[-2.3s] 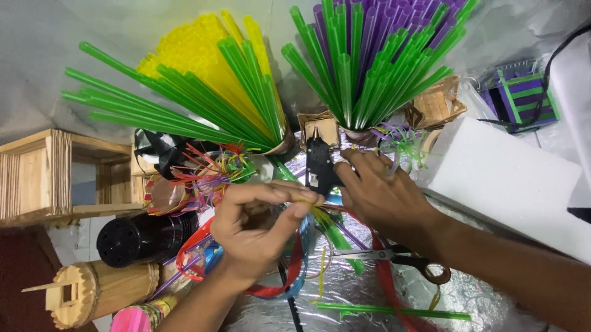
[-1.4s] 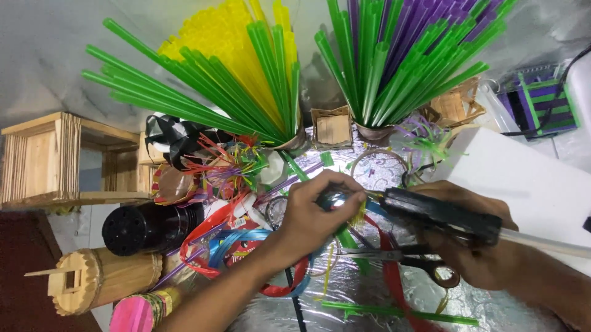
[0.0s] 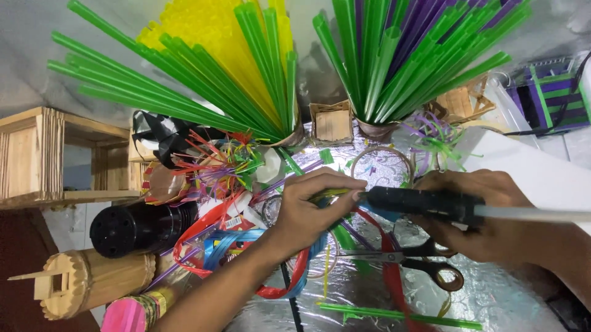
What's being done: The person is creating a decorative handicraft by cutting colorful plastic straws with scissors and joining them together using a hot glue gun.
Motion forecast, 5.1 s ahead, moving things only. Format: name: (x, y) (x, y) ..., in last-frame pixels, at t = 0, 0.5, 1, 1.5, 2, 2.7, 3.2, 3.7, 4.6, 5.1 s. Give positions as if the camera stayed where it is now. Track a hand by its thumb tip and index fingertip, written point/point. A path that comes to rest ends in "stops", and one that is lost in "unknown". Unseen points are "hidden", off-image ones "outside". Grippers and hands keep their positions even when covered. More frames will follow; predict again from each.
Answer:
black hot glue gun: (423, 203) (439, 200) (432, 205) (428, 209) (425, 208) (425, 209) (426, 211) (427, 208) (387, 223) (334, 176)
fringed yellow straw piece: (338, 192) (336, 192) (347, 191) (347, 192) (346, 192) (347, 192) (346, 193) (346, 192) (320, 252) (329, 240)
left hand: (358, 194)/(361, 183) (353, 194)/(355, 183) (355, 197)/(356, 182) (356, 200)/(357, 184) (355, 199)/(358, 184) (356, 198)/(357, 183) (355, 199)/(356, 184) (354, 198)/(353, 184) (315, 251)/(315, 242) (322, 243)/(325, 232)
right hand: (419, 223)/(413, 191) (427, 215)/(427, 199) (423, 219)/(422, 205) (421, 223)/(416, 206) (420, 221)/(417, 207) (424, 220)/(419, 212) (428, 219)/(423, 216) (424, 215)/(423, 212) (393, 254)/(385, 203) (352, 194)/(351, 165)

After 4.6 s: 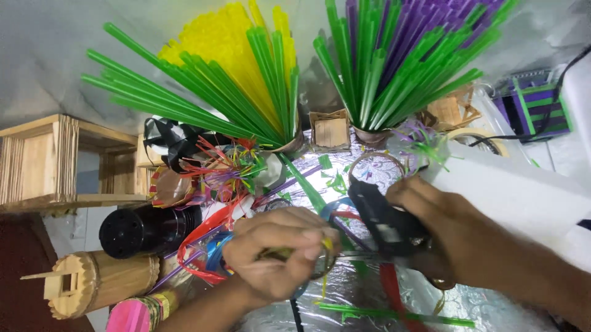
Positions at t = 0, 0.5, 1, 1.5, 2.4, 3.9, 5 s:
black hot glue gun: (383, 223) (333, 181) (333, 174) (342, 175) stops
fringed yellow straw piece: (323, 244) (331, 233) (342, 210) (366, 213) (370, 212) (374, 220) (379, 218)
left hand: (319, 244)/(318, 236) (325, 236)/(327, 226) (337, 215)/(339, 206) (363, 216)/(363, 200) (366, 216)/(369, 202) (371, 227)/(378, 213) (371, 226)/(373, 216)
right hand: (390, 252)/(381, 205) (351, 198)/(349, 170) (352, 198)/(355, 180) (387, 225)/(379, 200) (385, 222)/(381, 204) (391, 223)/(388, 209) (387, 225)/(388, 208)

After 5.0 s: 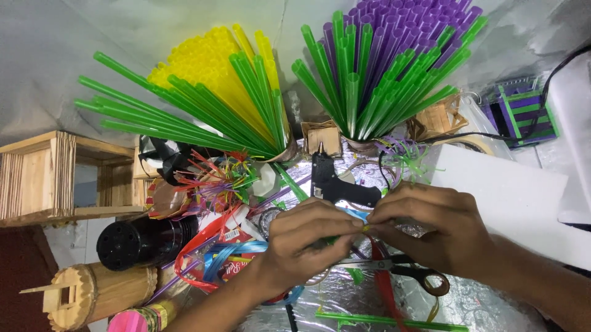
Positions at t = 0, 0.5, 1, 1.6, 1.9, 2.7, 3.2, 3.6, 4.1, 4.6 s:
fringed yellow straw piece: (364, 228) (341, 213) (327, 209) (360, 220) (358, 223) (368, 206) (367, 209) (361, 213) (365, 221) hidden
left hand: (356, 235)/(358, 225) (342, 217)/(341, 209) (344, 210)/(342, 202) (359, 228)/(357, 217) (362, 229)/(358, 218) (318, 267)/(317, 266) (352, 235)/(351, 238) (360, 232)/(360, 221) (358, 230)/(360, 221) (358, 234)/(353, 220)
right hand: (371, 235)/(372, 218) (405, 217)/(408, 216) (431, 225)/(413, 207) (368, 230)/(365, 216) (368, 228)/(366, 215) (376, 225)/(387, 219) (370, 224)/(389, 222) (375, 236)/(378, 223) (371, 231)/(376, 224) (371, 233)/(370, 222)

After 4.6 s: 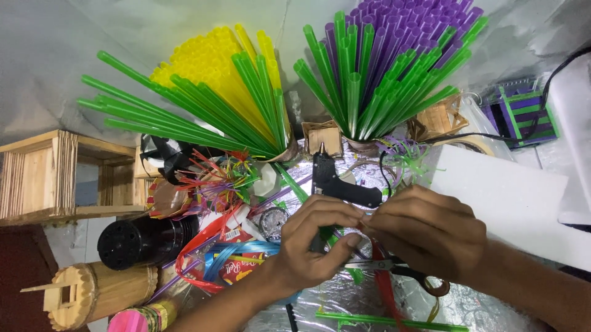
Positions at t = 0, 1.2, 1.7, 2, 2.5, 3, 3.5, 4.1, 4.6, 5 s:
fringed yellow straw piece: hidden (333, 204) (320, 181) (348, 217) (352, 220) (356, 224) (356, 231) (354, 236) (361, 238) (361, 238)
left hand: (358, 234)/(353, 220) (330, 209)/(342, 206) (317, 188)/(334, 186) (338, 217)/(348, 212) (357, 237)/(362, 235) (319, 213)/(329, 211) (318, 221)/(322, 240) (324, 215)/(330, 203) (352, 231)/(360, 236) (353, 233)/(357, 246)
right hand: (371, 233)/(370, 222) (391, 230)/(393, 221) (466, 239)/(459, 223) (390, 237)/(401, 234) (360, 252)/(361, 234) (373, 237)/(370, 226) (376, 239)/(373, 230) (379, 236)/(375, 224) (370, 244)/(363, 227) (375, 244)/(367, 232)

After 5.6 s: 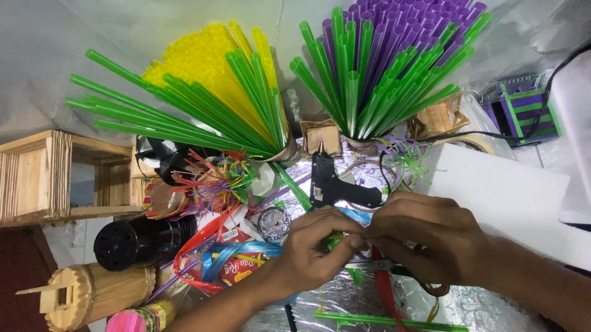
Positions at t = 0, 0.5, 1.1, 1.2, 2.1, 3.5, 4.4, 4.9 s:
fringed yellow straw piece: hidden hidden (339, 230) (339, 228) hidden (339, 225) (342, 201) (350, 201)
left hand: (359, 236)/(363, 233) (358, 236)/(361, 231) (357, 233)/(360, 225) (355, 231)/(356, 224) (359, 235)/(363, 232) (348, 232)/(345, 222) (344, 222)/(340, 207) (355, 225)/(356, 227)
right hand: (373, 243)/(367, 233) (368, 244)/(363, 230) (373, 244)/(362, 229) (371, 245)/(360, 225) (376, 242)/(365, 232) (365, 235)/(363, 223) (390, 262)/(364, 274) (380, 277)/(398, 278)

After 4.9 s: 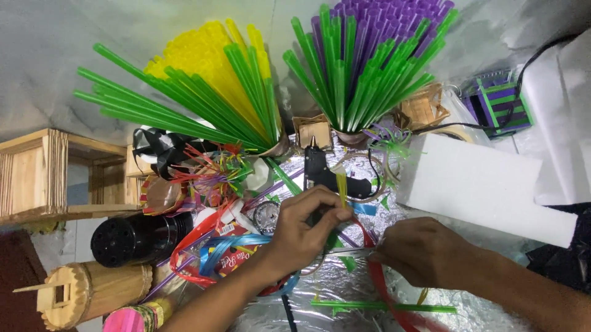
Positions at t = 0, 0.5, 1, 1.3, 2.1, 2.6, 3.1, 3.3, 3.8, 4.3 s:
fringed yellow straw piece: (342, 187) (379, 213) (379, 210) (368, 216) (348, 205) (351, 211) (353, 209) (347, 197) stops
left hand: (347, 210)/(348, 211) (370, 230)/(366, 221) (367, 231)/(367, 230) (365, 227)/(366, 230) (357, 221)/(359, 220) (358, 222)/(361, 220) (358, 220)/(360, 217) (352, 214)/(356, 211) stops
right hand: (372, 260)/(389, 261) (363, 233)/(365, 218) (372, 223)/(373, 222) (409, 200)/(401, 193) (398, 199)/(404, 206) (376, 218)/(368, 213) (380, 223)/(377, 215) (384, 212)/(370, 209) (380, 216)/(375, 217) (387, 216)/(378, 212)

